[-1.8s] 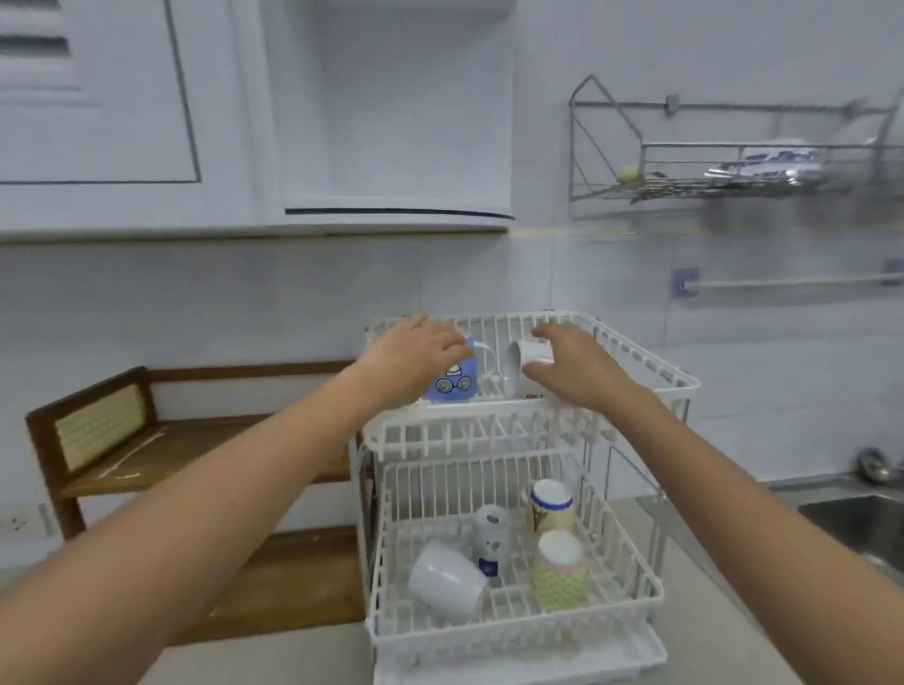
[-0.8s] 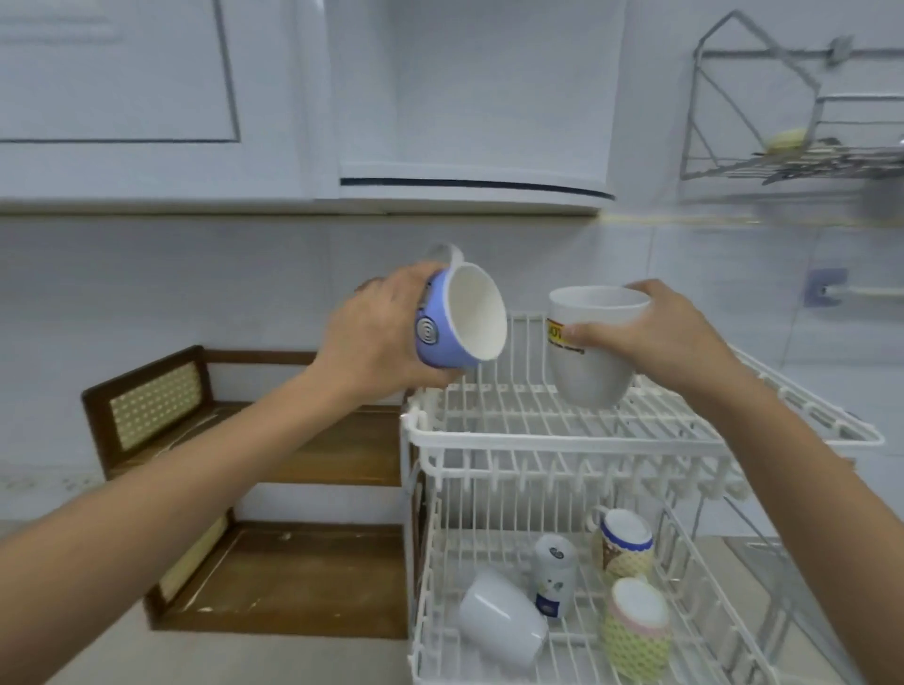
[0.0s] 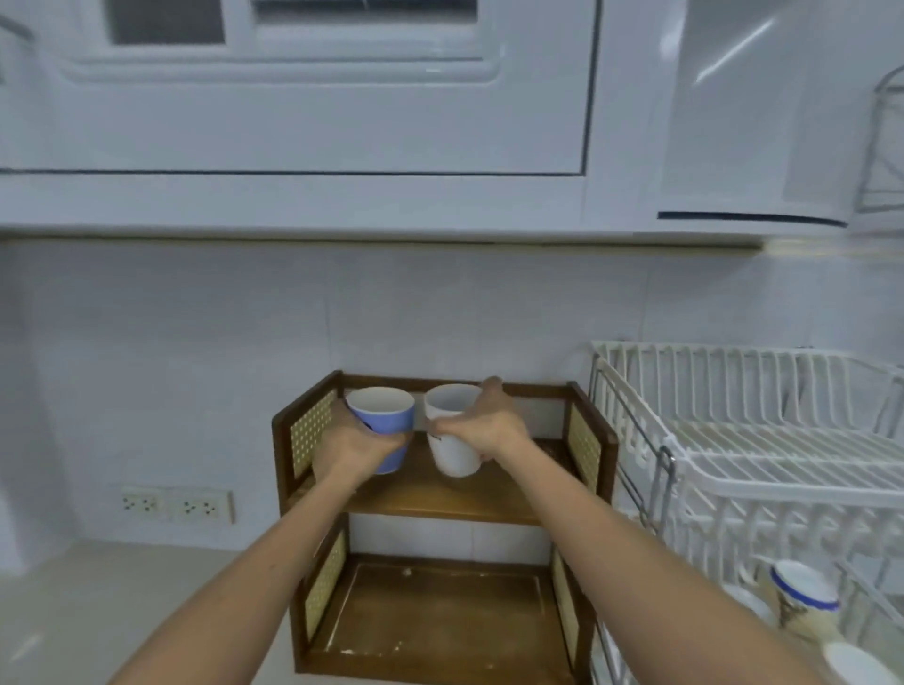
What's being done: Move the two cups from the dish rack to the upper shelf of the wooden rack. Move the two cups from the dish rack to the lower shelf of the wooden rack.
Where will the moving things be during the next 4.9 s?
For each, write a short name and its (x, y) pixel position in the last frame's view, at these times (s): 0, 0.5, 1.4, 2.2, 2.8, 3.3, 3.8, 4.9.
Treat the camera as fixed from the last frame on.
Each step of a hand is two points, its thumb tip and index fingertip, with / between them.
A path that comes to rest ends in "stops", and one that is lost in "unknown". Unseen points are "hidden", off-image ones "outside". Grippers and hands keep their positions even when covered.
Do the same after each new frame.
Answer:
white Jotun mug with handle: (746, 605) (746, 605) (746, 605) (692, 659) outside outside (366, 587) (365, 589)
yellow-green anchor mug: (857, 667) (857, 667) (857, 667) (859, 672) outside outside (450, 601) (443, 595)
left hand: (412, 429)/(356, 405) (398, 436)/(350, 415) outside (721, 644)/(625, 643) outside (443, 678)/(409, 636) (408, 583)/(352, 568) outside
right hand: (426, 426)/(476, 396) (420, 431)/(470, 395) outside/(800, 668) outside/(819, 657) outside/(856, 639) outside (423, 611)/(472, 570) outside

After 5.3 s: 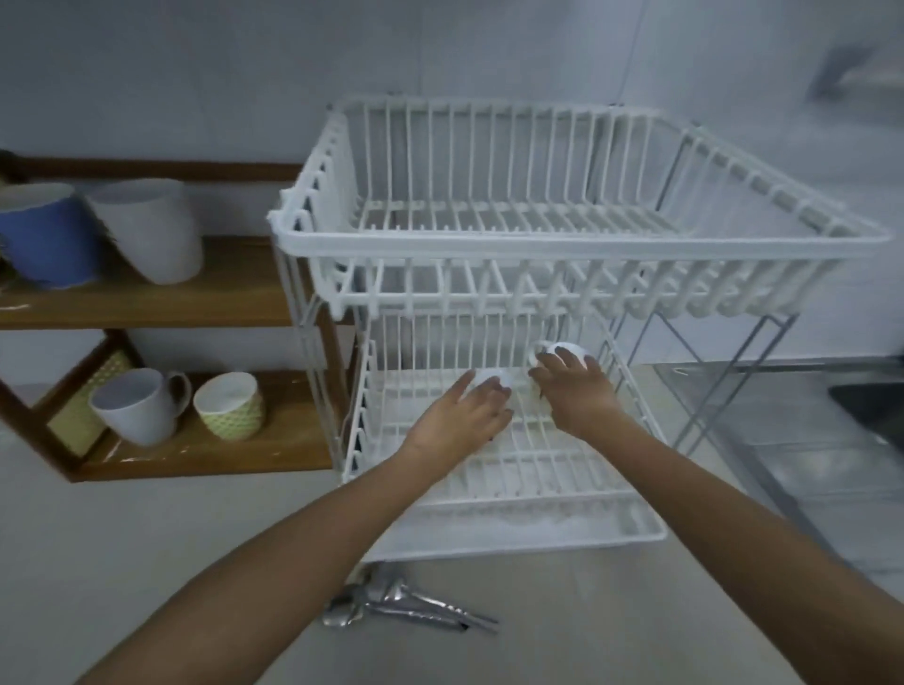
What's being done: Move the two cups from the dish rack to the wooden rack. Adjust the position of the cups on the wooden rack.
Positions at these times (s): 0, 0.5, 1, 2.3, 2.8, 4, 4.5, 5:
large white Jotun cup: (151, 230) (151, 230) (151, 230) (151, 230) (151, 230) (127, 232) (146, 241) (144, 233)
small white mug with blue logo: (490, 384) (496, 417) (443, 446) (215, 411) (287, 400) (280, 391) stops
cream Paris mug: (565, 360) (583, 368) (562, 412) (221, 236) (150, 240) (150, 240) (150, 240) (187, 231)
left hand: (465, 421)/(514, 396) (468, 400)/(474, 402) (457, 516)/(444, 437) (241, 435)/(231, 392) (306, 425)/(287, 389) (14, 213)/(28, 128) (74, 231)/(61, 178) (71, 235)/(47, 175)
right hand: (553, 394)/(536, 362) (586, 386)/(552, 356) (540, 437)/(551, 382) (206, 236)/(278, 206) (235, 542)/(294, 491) (69, 188)/(117, 156) (106, 240)/(113, 179) (180, 234)/(199, 177)

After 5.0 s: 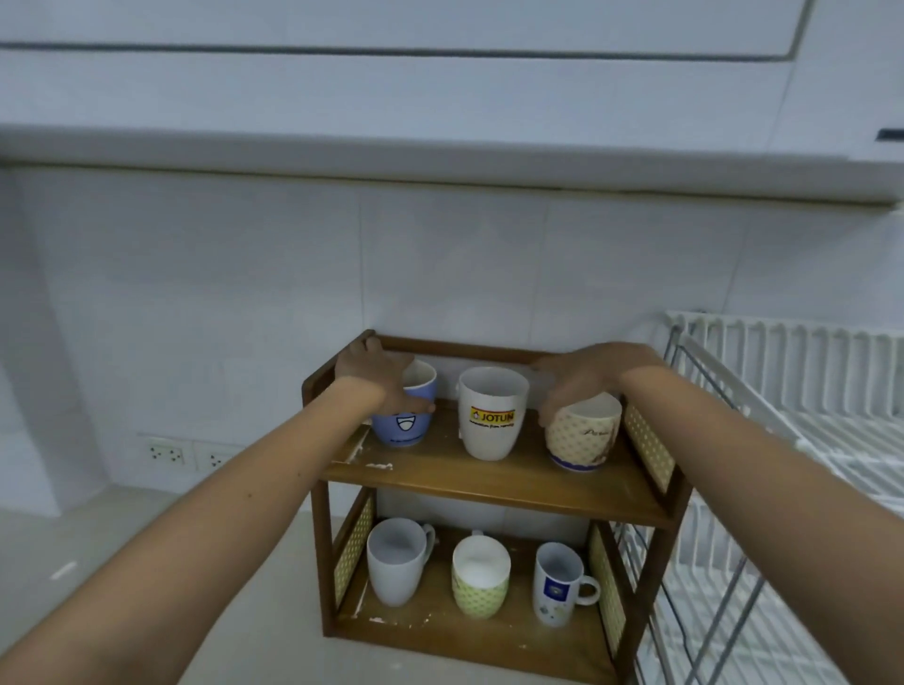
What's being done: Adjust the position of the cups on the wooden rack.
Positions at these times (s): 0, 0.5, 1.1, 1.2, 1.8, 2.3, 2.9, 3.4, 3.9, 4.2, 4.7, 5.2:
left hand: (432, 407)/(409, 354) (433, 410)/(418, 354) (521, 414)/(495, 354) (520, 412)/(495, 354) (415, 593)/(452, 543) (439, 551)/(403, 509) (410, 568)/(412, 510) (473, 572)/(476, 512) (479, 595)/(496, 539) (477, 594)/(495, 539) (474, 595)/(492, 538) (487, 657)/(492, 586)
right hand: (539, 422)/(532, 367) (564, 428)/(547, 382) (593, 444)/(555, 391) (592, 445)/(556, 393) (477, 585)/(485, 556) (465, 595)/(455, 534) (461, 581)/(461, 532) (517, 564)/(544, 543) (525, 564)/(546, 543) (533, 576)/(521, 547) (547, 584)/(521, 549) (539, 620)/(528, 563)

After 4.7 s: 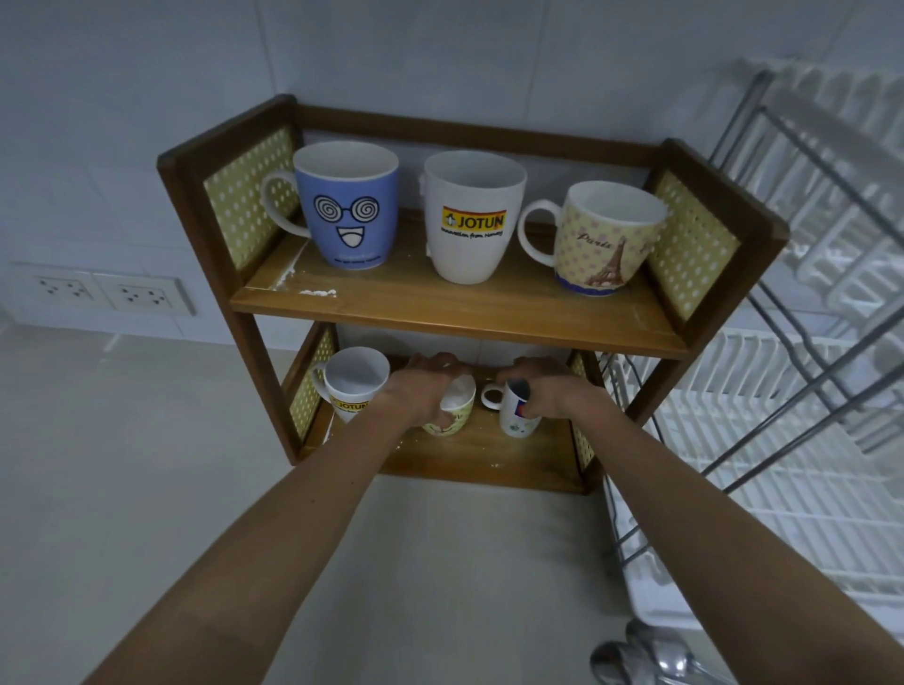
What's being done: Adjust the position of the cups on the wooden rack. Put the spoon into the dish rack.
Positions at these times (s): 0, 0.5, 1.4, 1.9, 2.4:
metal spoon with patterned handle: (612, 662) (612, 662) outside (635, 663) (718, 472)
metal spoon: (664, 653) (664, 653) (691, 658) (803, 607) (793, 479)
left hand: (447, 424)/(467, 369) (460, 479)/(466, 417) outside outside (809, 512)/(829, 521)
right hand: (523, 411)/(498, 379) (514, 447)/(505, 394) outside (853, 663)/(871, 670) (831, 511)/(822, 508)

